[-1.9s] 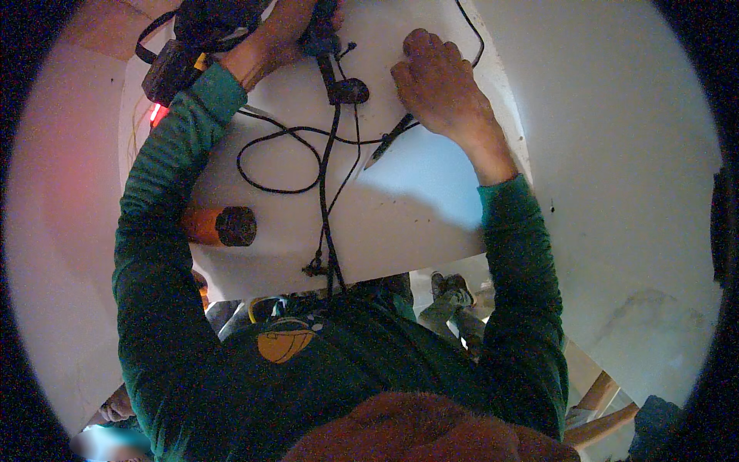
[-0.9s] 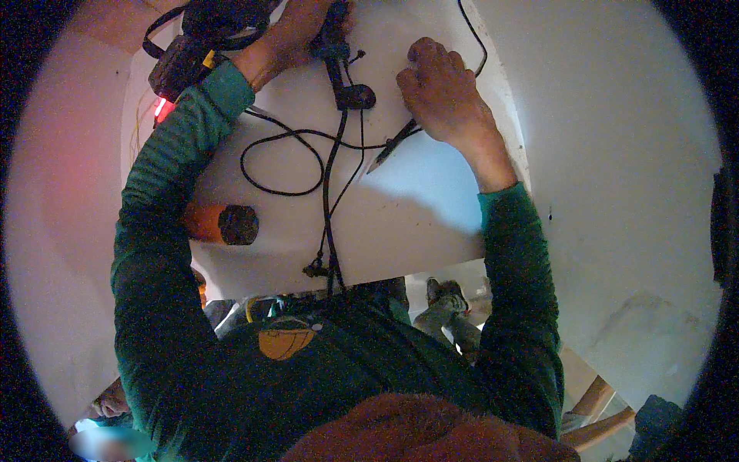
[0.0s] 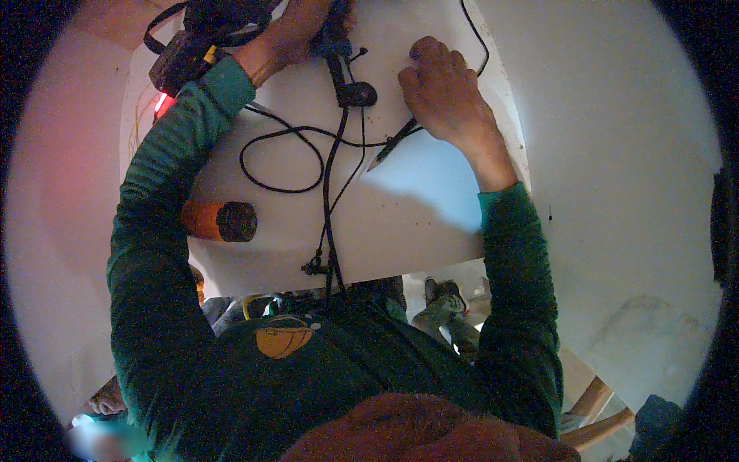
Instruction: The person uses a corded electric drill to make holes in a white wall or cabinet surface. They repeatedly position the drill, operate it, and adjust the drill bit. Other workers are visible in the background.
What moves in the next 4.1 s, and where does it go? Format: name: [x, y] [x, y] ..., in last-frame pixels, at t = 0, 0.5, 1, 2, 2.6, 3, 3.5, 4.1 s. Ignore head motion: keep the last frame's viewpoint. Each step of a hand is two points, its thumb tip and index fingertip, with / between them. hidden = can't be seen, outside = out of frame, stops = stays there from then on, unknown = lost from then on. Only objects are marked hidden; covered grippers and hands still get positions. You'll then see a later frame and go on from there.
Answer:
blue corded electric drill: [333, 27] [341, 15] outside outside [249, 10] [352, 338] [431, 424] [465, 433]
left hand: outside/[356, 2] outside/[364, 0] outside [294, 5]/[303, 12] [174, 106]/[228, 85] [234, 323]/[290, 284] [353, 401]/[380, 373] [418, 409]/[433, 385]
right hand: [402, 75]/[420, 59] [419, 65]/[427, 54] [422, 50]/[423, 37] outside/[317, 5] [238, 45]/[386, 16] [319, 384]/[428, 360] [391, 448]/[453, 439] outside/[477, 446]

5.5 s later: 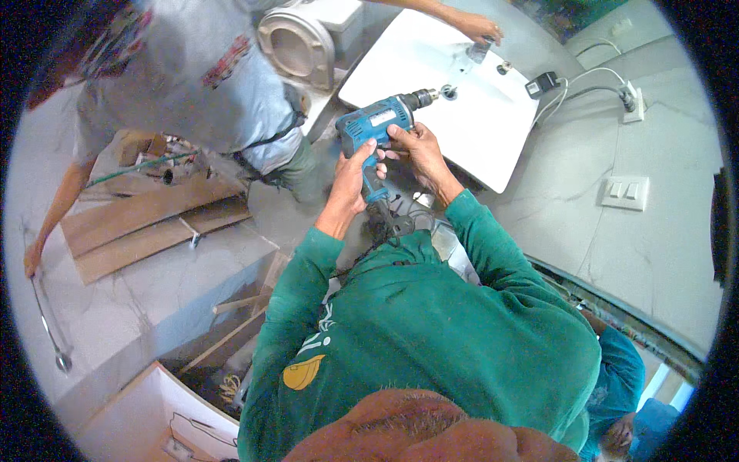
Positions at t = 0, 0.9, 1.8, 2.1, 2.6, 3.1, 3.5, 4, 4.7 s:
blue corded electric drill: [375, 127] [406, 97] [405, 98] [407, 96] [389, 112] [239, 311] outside outside [210, 449]
left hand: [373, 142]/[375, 143] [404, 108]/[408, 114] [405, 107]/[410, 112] [407, 105]/[412, 110] [390, 127]/[373, 124] [269, 351]/[235, 326] outside outside [214, 457]/[213, 451]
right hand: [392, 127]/[398, 129] [420, 100]/[424, 108] [420, 97]/[424, 105] [423, 96]/[426, 105] [416, 111]/[402, 117] [266, 297]/[249, 262] outside/[200, 455] outside [196, 450]/[199, 446]

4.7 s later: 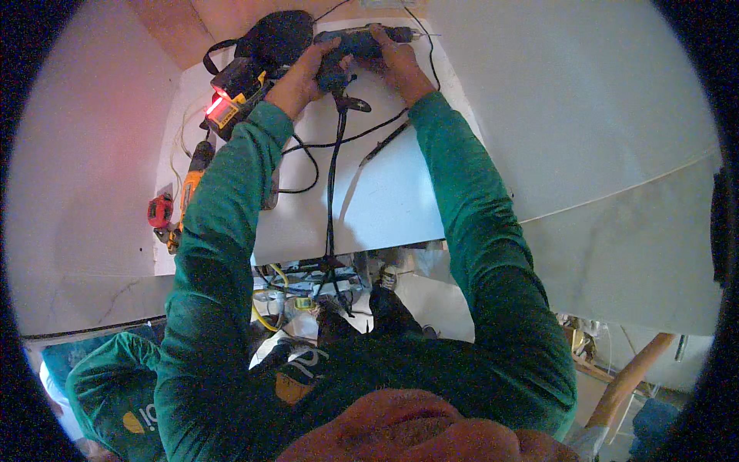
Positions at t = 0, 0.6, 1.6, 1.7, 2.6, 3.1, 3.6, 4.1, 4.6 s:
blue corded electric drill: [350, 49] [341, 56] [347, 49] [350, 48] hidden hidden [365, 73] [358, 37] [360, 37]
drill chuck key on a string: hidden hidden hidden hidden hidden hidden [350, 275] [359, 106] [380, 121]
thin black pen-like rod: hidden hidden hidden hidden hidden hidden [345, 273] [364, 119] [385, 132]
left hand: [336, 41]/[342, 47] [339, 31]/[348, 38] [337, 35]/[348, 41] [342, 36]/[352, 40] [354, 63]/[360, 38] [363, 29]/[367, 34] [358, 35]/[361, 39] [351, 37]/[355, 45] [350, 37]/[353, 46]
right hand: [370, 31]/[368, 34] [376, 17]/[368, 30] [379, 18]/[368, 39] [383, 20]/[373, 41] [337, 300]/[364, 280] [337, 293]/[352, 288] [349, 286]/[362, 289] [363, 125]/[375, 127] [382, 108]/[403, 92]

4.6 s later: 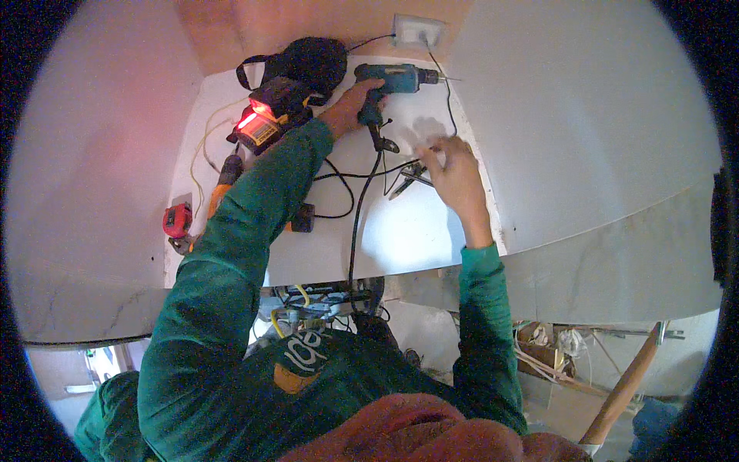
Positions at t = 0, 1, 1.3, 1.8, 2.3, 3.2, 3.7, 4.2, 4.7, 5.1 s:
blue corded electric drill: [388, 82] [393, 83] [393, 79] [397, 80] [379, 88] [371, 89] [370, 92] [366, 103] [365, 107] [366, 111]
right hand: [413, 156]/[429, 142] [364, 122]/[376, 101] [364, 123]/[375, 103] [436, 117]/[457, 111] [432, 111]/[440, 108] [411, 64]/[396, 82] stops

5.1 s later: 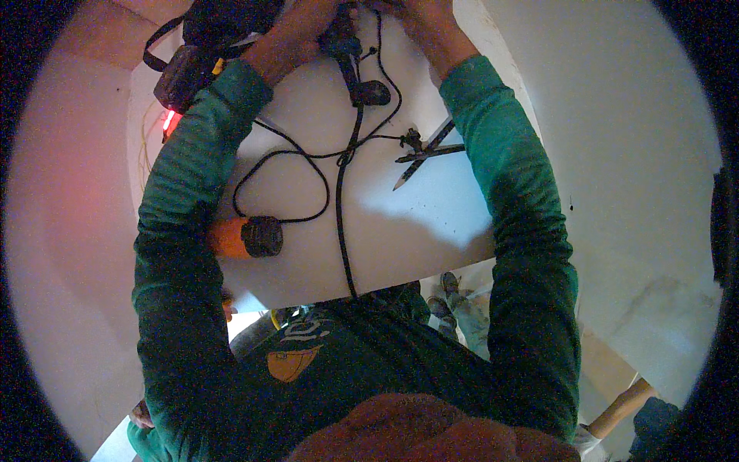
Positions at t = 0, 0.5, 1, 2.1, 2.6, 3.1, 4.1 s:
blue corded electric drill: [341, 31] [339, 33] [342, 33] [352, 35] outside [372, 11] [368, 28]
left hand: outside/[359, 1] outside/[358, 1] outside outside/[373, 3] outside outside/[392, 1] outside
right hand: outside outside outside outside [524, 219]/[530, 175] [528, 233]/[547, 179] [527, 239]/[547, 189]

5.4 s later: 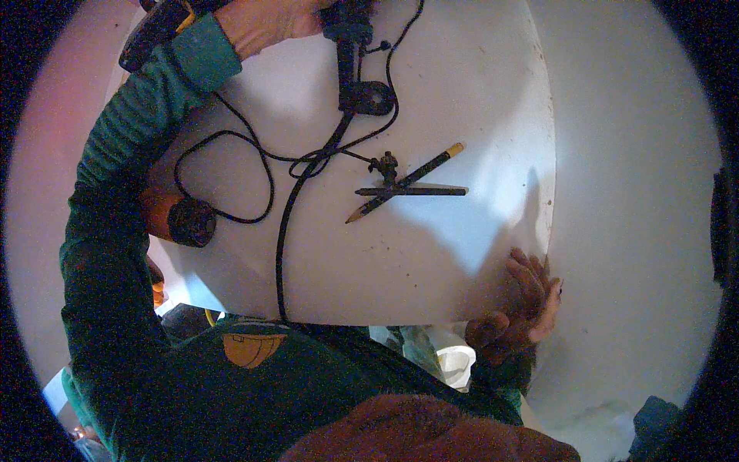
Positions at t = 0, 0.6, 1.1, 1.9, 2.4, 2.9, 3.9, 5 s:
right hand: [499, 305]/[548, 265] [500, 309]/[548, 268] [503, 305]/[552, 267] [523, 309]/[539, 262] [500, 316]/[550, 267] [503, 312]/[554, 268] [521, 301]/[553, 263] [500, 304]/[555, 269]

